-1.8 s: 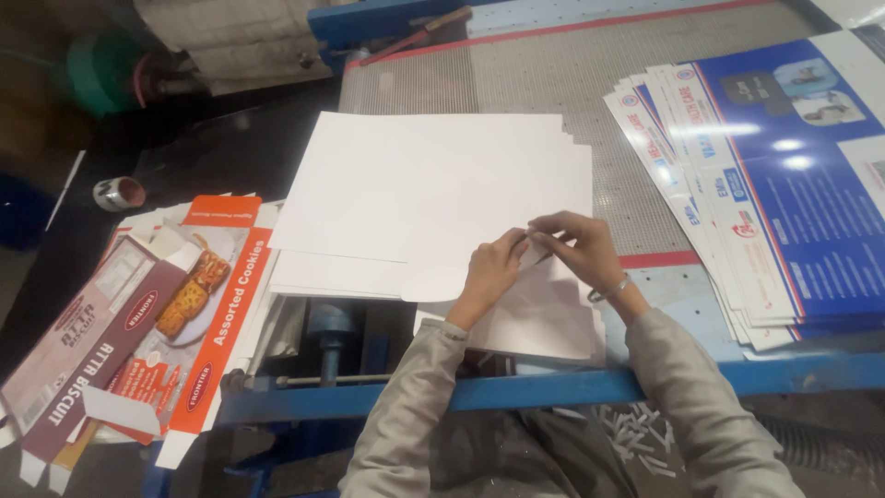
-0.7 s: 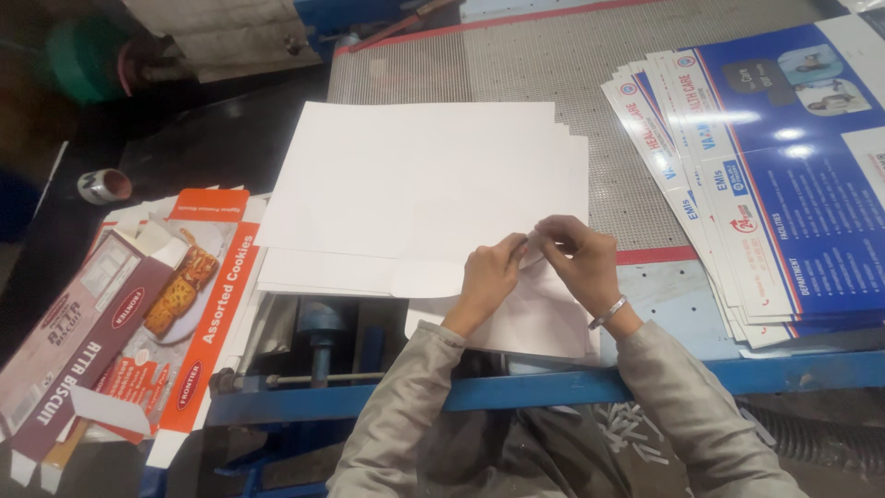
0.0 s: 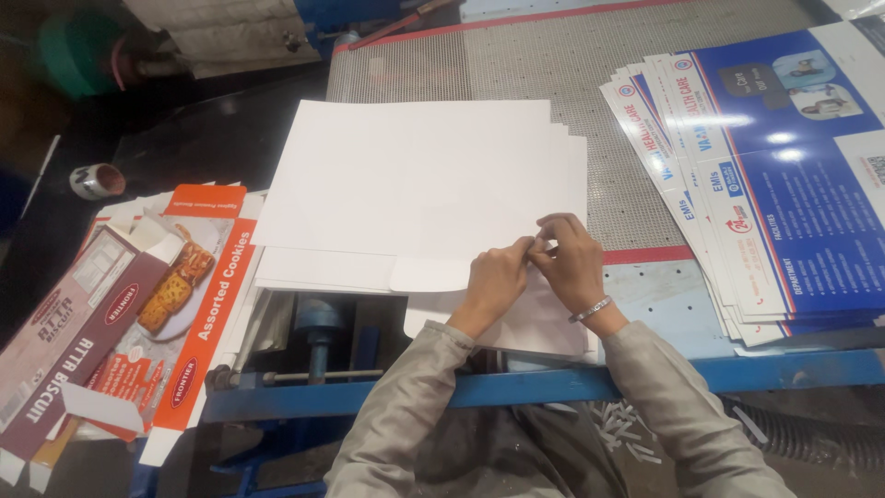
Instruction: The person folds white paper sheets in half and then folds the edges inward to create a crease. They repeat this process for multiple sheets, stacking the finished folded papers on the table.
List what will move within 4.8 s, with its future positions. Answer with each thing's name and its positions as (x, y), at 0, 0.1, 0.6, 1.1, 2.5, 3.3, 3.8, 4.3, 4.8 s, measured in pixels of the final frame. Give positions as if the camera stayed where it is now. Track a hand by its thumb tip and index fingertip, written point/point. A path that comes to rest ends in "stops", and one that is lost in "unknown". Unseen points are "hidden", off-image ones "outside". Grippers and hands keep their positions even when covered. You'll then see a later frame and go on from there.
white die-cut folder sheet with blue printed side: (415, 187) (413, 191) (416, 196) (412, 199) (429, 195) (423, 181) (434, 182) (458, 186) (452, 187)
left hand: (527, 254)/(534, 240) (529, 250)/(533, 244) (538, 250)/(534, 250) (539, 248)/(530, 250) (495, 248)/(491, 215) (538, 243)/(529, 203) (533, 240)/(536, 200) (504, 231)/(506, 213) (544, 270)/(544, 255)
right hand: (534, 245)/(543, 238) (544, 237)/(554, 237) (836, 405)/(844, 391) (557, 256)/(558, 240) (452, 274)/(451, 220) (496, 239)/(499, 194) (515, 204)/(525, 165) (546, 294)/(543, 255) (549, 275)/(552, 263)

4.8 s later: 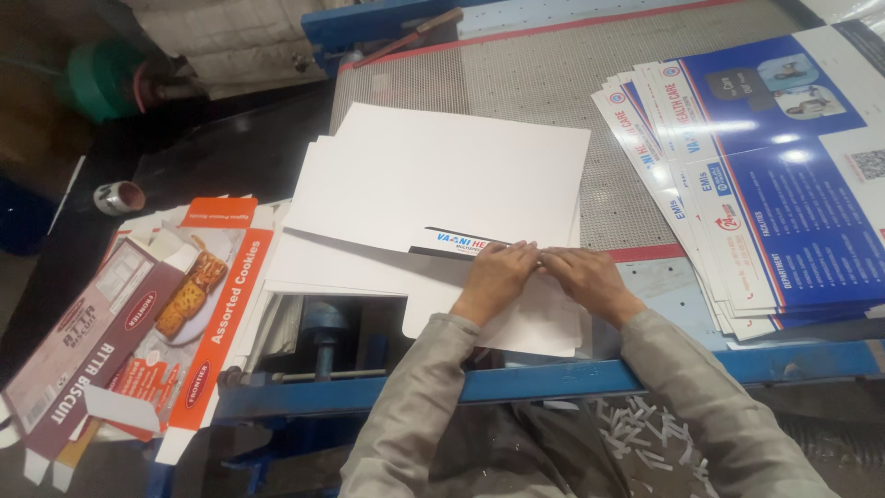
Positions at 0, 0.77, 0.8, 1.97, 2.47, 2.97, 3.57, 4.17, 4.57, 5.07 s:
white die-cut folder sheet with blue printed side: (445, 185) (438, 196) (437, 196) hidden (771, 160) stops
left hand: (538, 266)/(538, 251) (520, 278)/(526, 260) (515, 276)/(522, 259) (478, 259)/(446, 216) (517, 334)/(510, 256) (512, 360)/(520, 274) (444, 346)/(438, 276) (408, 315)/(402, 298) (405, 313)/(405, 298) (426, 326)/(419, 298)
right hand: (542, 270)/(545, 258) (533, 285)/(544, 277) (532, 286)/(545, 279) unknown

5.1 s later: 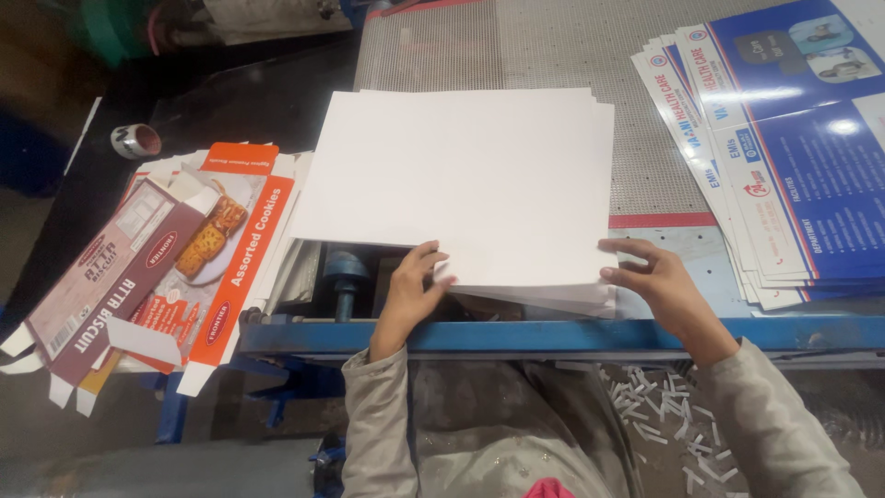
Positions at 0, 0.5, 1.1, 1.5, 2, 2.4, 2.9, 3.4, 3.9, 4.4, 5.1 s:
left hand: (452, 281)/(445, 254) (444, 230)/(453, 203) (452, 239)/(458, 209) (434, 235)/(458, 221) (448, 254)/(462, 241) (472, 261)/(477, 252) (492, 247)/(489, 234) (507, 233)/(506, 191) (477, 212)/(470, 192) (466, 195)/(458, 176) (470, 203)/(459, 185)
right hand: (605, 275)/(602, 246) (637, 232)/(624, 212) (616, 245)/(607, 224) (619, 255)/(599, 232) (587, 270)/(570, 246) (549, 268)/(539, 248) (548, 233)/(544, 230) (518, 218)/(516, 189) (492, 251)/(472, 216) (524, 220)/(512, 184) (515, 231)/(506, 200)

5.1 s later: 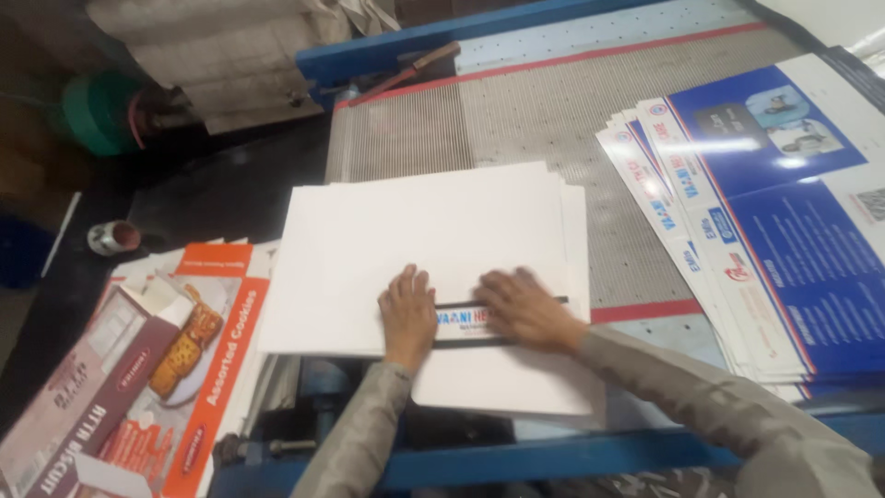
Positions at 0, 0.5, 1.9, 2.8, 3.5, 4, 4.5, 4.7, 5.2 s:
white die-cut folder sheet with blue printed side: (422, 263) (432, 253) (448, 238) (497, 212) (490, 203) (489, 200) (501, 205) (501, 204) (495, 193)
left hand: (436, 293)/(424, 274) (526, 271)/(504, 248) (386, 301)/(398, 292) (480, 358)/(480, 345) (478, 355)/(457, 313) (535, 344)/(507, 278) (520, 289)/(504, 283) (506, 285)/(497, 279) (484, 273)/(487, 275)
right hand: (485, 322)/(473, 288) (534, 303)/(528, 262) (561, 347)/(543, 333) (503, 349)/(488, 342) (479, 333)/(491, 312) (502, 325)/(508, 313) (520, 339)/(513, 327) (513, 337)/(508, 319) (500, 337)/(491, 313)

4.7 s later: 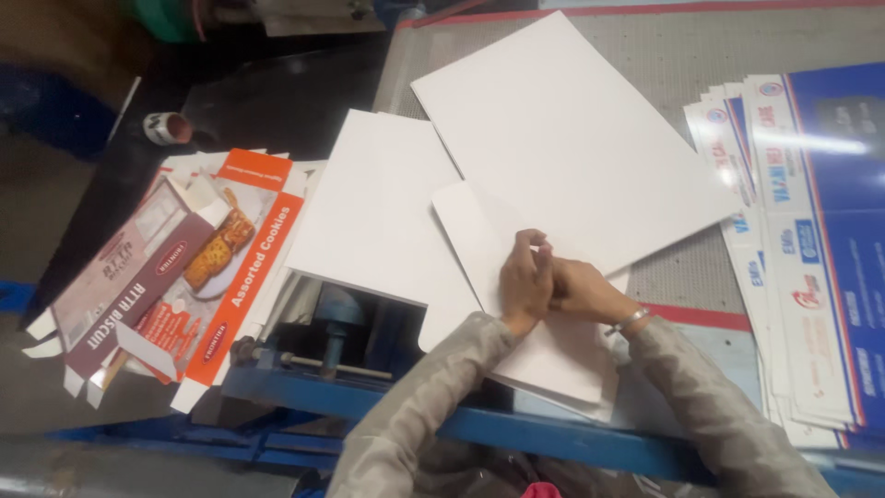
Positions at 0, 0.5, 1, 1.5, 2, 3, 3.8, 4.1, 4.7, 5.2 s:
white die-cut folder sheet with blue printed side: (564, 152) (560, 141) (559, 152) (506, 117) stops
white die-cut folder sheet with blue printed side: (407, 221) (407, 221) (407, 221) (407, 221) (439, 245) (427, 259) (422, 266) (422, 276) (436, 243) (441, 221)
left hand: (547, 245)/(539, 236) (527, 226)/(528, 229) (473, 291)/(473, 235) (503, 229)/(514, 210) (418, 306)/(417, 282) (422, 317)/(425, 293) (470, 358)/(443, 304) (472, 321)/(484, 303) (456, 313)/(456, 298) (476, 289)/(471, 239)
right hand: (541, 300)/(541, 280) (527, 297)/(524, 270) (560, 294)/(530, 290) (649, 273)/(648, 256) (615, 350)/(610, 330) (594, 369)/(591, 338) (603, 350)/(602, 322) (594, 367)/(608, 326) (549, 325)/(539, 321) (536, 301)/(539, 272)

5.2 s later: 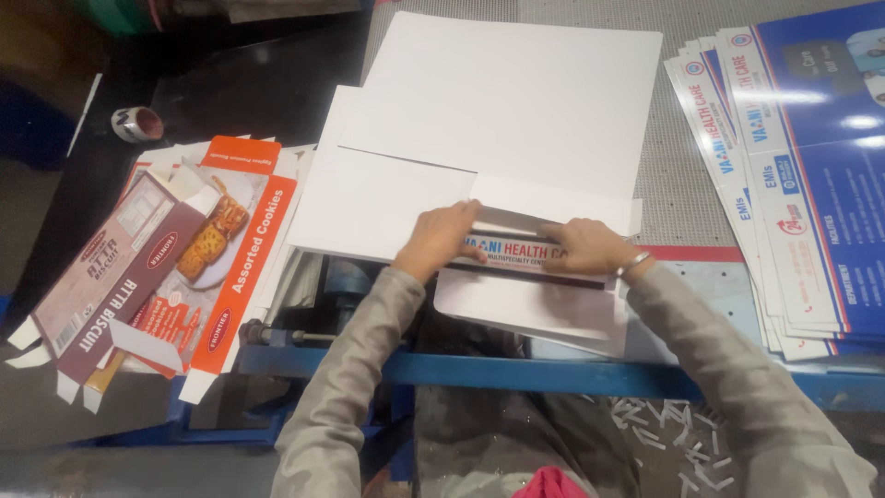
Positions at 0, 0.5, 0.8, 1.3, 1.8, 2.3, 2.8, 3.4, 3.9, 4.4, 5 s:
white die-cut folder sheet with blue printed side: (456, 191) (450, 184) (460, 179) (458, 186) (453, 183) (453, 184) (465, 187) (478, 174) (472, 173) (473, 175) (455, 179)
left hand: (487, 263)/(477, 216) (490, 201)/(481, 202) (451, 187)/(466, 192) (466, 188)/(466, 193) (474, 213)/(462, 201) (508, 245)/(487, 214) (442, 252)/(449, 239) (491, 302)/(492, 269) (503, 295)/(493, 275) (546, 284)/(520, 231) (520, 232)/(519, 244)
right hand: (545, 267)/(544, 241) (523, 264)/(509, 236) (515, 275)/(491, 250) (488, 250)/(480, 228) (522, 264)/(509, 232) (538, 238)/(545, 209) (600, 287)/(594, 279) (527, 303)/(520, 294) (516, 281)/(513, 281) (516, 279)/(531, 260) (524, 284)/(520, 270)

